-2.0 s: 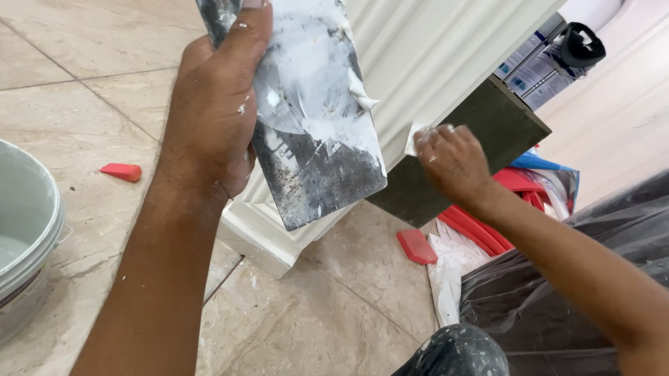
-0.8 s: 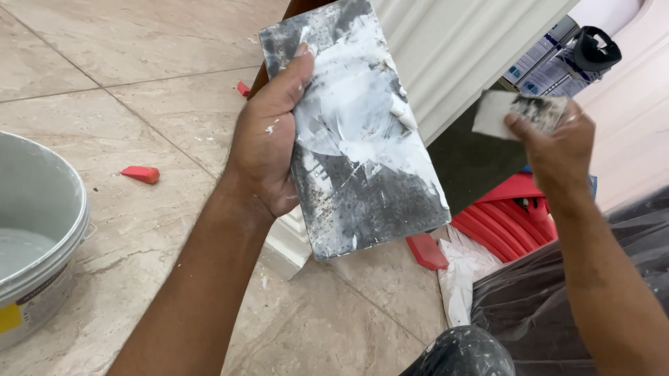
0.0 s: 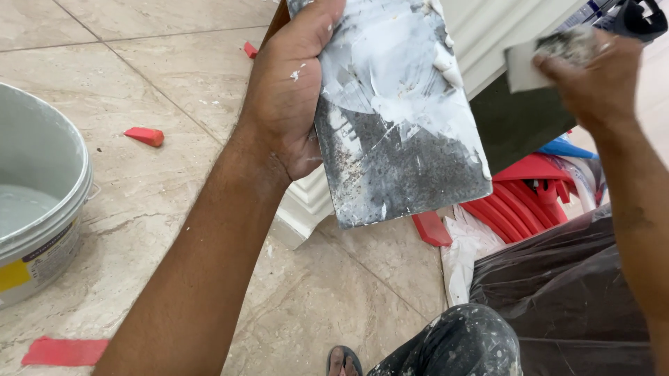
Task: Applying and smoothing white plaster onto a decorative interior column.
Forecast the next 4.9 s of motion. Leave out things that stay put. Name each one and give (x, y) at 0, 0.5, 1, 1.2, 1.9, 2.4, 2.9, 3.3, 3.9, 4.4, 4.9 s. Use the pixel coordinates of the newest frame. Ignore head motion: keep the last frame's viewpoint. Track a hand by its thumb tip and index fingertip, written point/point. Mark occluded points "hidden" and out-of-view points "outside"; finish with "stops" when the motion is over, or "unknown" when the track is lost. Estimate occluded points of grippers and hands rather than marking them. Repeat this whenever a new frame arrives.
large rectangular metal plaster blade: (389, 89) (392, 91) (385, 68) (359, 68) (370, 114) (343, 99) (344, 95) (344, 93) (347, 98) (355, 96) (360, 95)
small plaster-coated putty scraper: (552, 59) (554, 53) (485, 234) (516, 279) (489, 134) (560, 108) (555, 29) (502, 76) (485, 93) (557, 38) (473, 105)
left hand: outside/(380, 1) outside/(384, 4) (280, 26)/(329, 37) (267, 33)/(317, 47) (351, 41)/(373, 65) (324, 41)/(343, 62) (318, 23)/(343, 39) (318, 23)/(344, 41) (318, 28)/(346, 47) (328, 30)/(354, 44) (332, 32)/(358, 47)
right hand: (539, 62)/(553, 58) (540, 59)/(549, 57) (485, 237)/(493, 233) (514, 274)/(518, 254) (493, 143)/(492, 126) (555, 114)/(555, 115) (563, 41)/(560, 36) (514, 78)/(510, 73) (500, 95)/(495, 81) (569, 52)/(560, 42) (475, 115)/(474, 94)

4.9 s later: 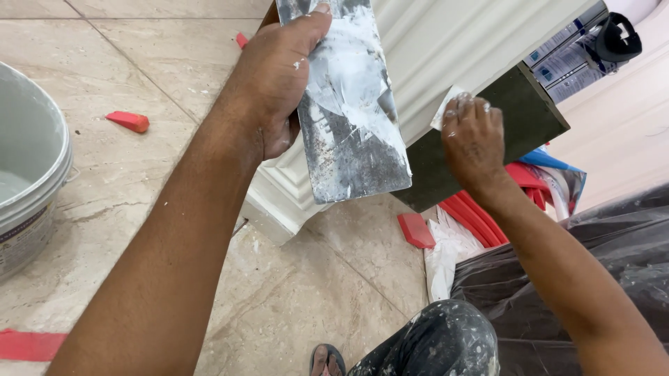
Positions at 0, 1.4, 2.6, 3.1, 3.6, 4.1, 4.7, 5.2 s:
large rectangular metal plaster blade: (343, 86) (347, 68) (356, 103) (394, 114) (388, 125) (348, 84) (419, 80) (397, 74)
small plaster-coated putty scraper: (453, 110) (569, 37) (477, 145) (469, 156) (459, 169) (465, 134) (477, 97) (438, 120)
left hand: (319, 13)/(345, 35) outside/(353, 11) (332, 24)/(370, 46) (364, 28)/(405, 57) (358, 46)/(389, 71) (336, 21)/(356, 59) (429, 122)/(424, 53) (402, 104)/(385, 56)
right hand: (454, 120)/(454, 99) (574, 55)/(571, 47) (458, 155)/(458, 144) (416, 165)/(423, 144) (410, 158)/(460, 128) (463, 134)/(460, 126) (474, 96)/(479, 84) (432, 119)/(433, 113)

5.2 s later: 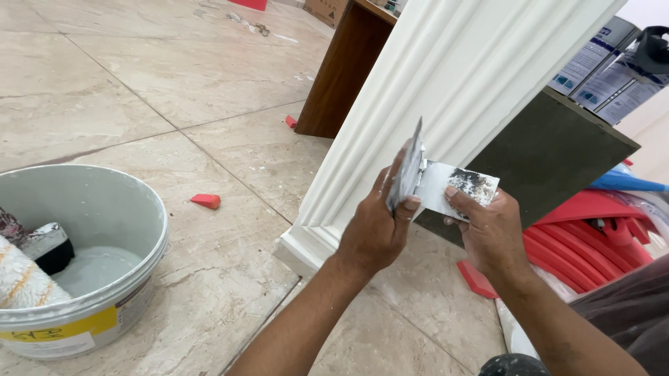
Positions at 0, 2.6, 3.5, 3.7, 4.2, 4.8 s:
large rectangular metal plaster blade: (408, 167) (317, 186) (350, 186) stops
small plaster-coated putty scraper: (458, 191) hidden (599, 32) (597, 31) (606, 19) (602, 23)
left hand: (413, 192)/(398, 151) (278, 163)/(306, 155) (310, 156)/(338, 153) stops

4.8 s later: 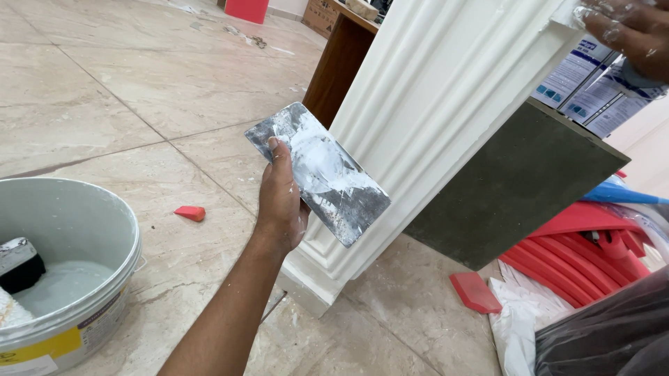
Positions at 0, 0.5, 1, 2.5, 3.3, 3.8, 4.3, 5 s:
large rectangular metal plaster blade: (317, 171) (315, 169) (325, 168) (354, 162) (356, 165) (363, 164) (391, 182) (370, 164)
small plaster-coated putty scraper: (582, 13) (573, 5) (583, 14) (540, 5) (546, 10) (575, 28) (459, 203) (558, 8)
left hand: (272, 140)/(308, 142) (272, 139)/(308, 140) (277, 136)/(315, 136) (300, 122)/(343, 120) (301, 124)/(343, 121) (306, 124)/(350, 122) (336, 137)/(384, 141) (315, 122)/(362, 122)
right hand: (589, 55)/(580, 22) (584, 46)/(573, 15) (587, 51)/(579, 26) (548, 32)/(528, 19) (555, 56)/(535, 28) (578, 68)/(566, 52) (469, 217)/(468, 204) (590, 11)/(576, 4)

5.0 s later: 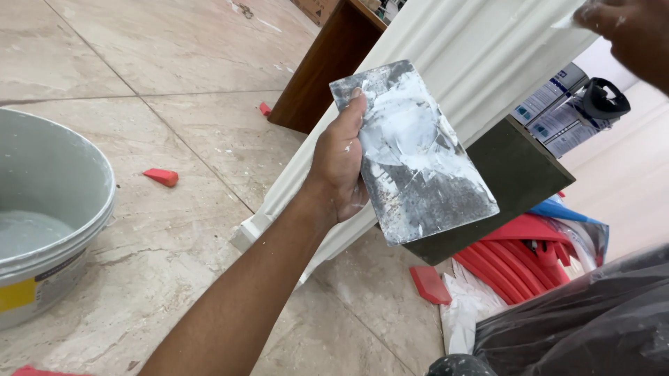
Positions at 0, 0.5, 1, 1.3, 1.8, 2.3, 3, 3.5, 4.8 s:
large rectangular metal plaster blade: (408, 146) (401, 143) (394, 144) (394, 139) (404, 142) (440, 176) (406, 132) (395, 130) (394, 134)
small plaster-coated putty scraper: (580, 17) (579, 18) (578, 20) (582, 21) (585, 86) (497, 176) (582, 16) (580, 18) (594, 32)
left hand: (357, 94)/(400, 100) (348, 91)/(390, 97) (343, 92)/(384, 98) (339, 88)/(383, 94) (349, 91)/(392, 97) (385, 113)/(430, 126) (339, 78)/(393, 83) (330, 77)/(382, 80) (337, 88)/(382, 93)

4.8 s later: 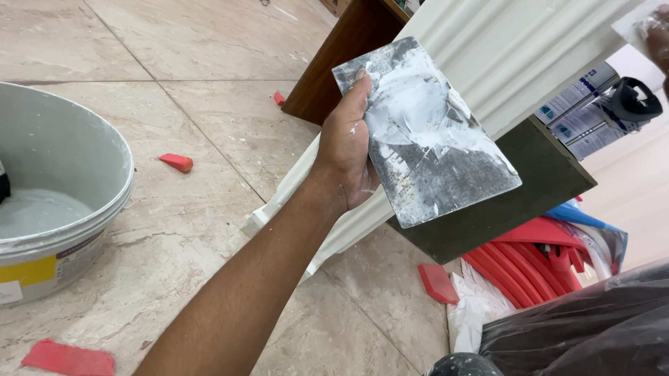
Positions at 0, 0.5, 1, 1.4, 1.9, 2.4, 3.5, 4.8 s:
large rectangular metal plaster blade: (421, 127) (422, 121) (418, 123) (441, 149) (424, 137) (414, 133) (408, 134) (428, 132)
small plaster-coated putty scraper: (646, 23) (639, 32) (624, 54) (507, 168) (617, 3) (622, 10) outside hidden
left hand: (363, 76)/(410, 82) (359, 71)/(407, 79) (361, 69)/(408, 77) (387, 86)/(433, 99) (369, 76)/(416, 89) (356, 75)/(404, 85) (357, 80)/(403, 91) (377, 74)/(418, 85)

